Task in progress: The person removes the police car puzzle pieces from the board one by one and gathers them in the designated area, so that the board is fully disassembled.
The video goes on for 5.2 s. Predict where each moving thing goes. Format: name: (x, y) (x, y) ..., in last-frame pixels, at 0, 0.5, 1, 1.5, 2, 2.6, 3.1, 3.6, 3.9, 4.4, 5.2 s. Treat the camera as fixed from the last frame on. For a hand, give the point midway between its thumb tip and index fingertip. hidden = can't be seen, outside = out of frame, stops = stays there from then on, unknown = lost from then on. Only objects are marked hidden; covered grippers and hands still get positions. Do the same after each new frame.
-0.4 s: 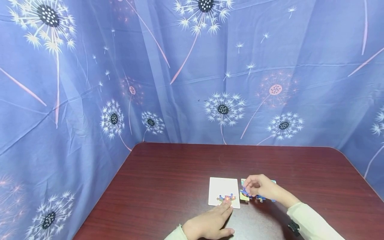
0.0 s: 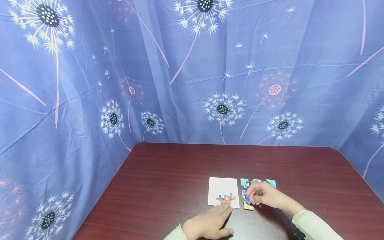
blue and yellow edge puzzle piece: (223, 199) (223, 199) (223, 199) (223, 199) (223, 199) (222, 199) (226, 194) (246, 195) (259, 204) (263, 209) (263, 210)
right hand: (252, 198) (251, 201) (241, 190) (226, 191) (224, 195) (224, 196) (228, 189) (248, 190) (261, 198) (263, 205) (253, 198)

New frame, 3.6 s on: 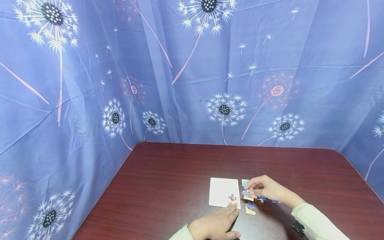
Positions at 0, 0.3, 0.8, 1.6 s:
blue and yellow edge puzzle piece: (248, 195) (261, 205) (264, 210) (265, 211)
left hand: (242, 223) (242, 223) (242, 223) (232, 209)
right hand: (250, 191) (262, 199) (265, 206) (254, 199)

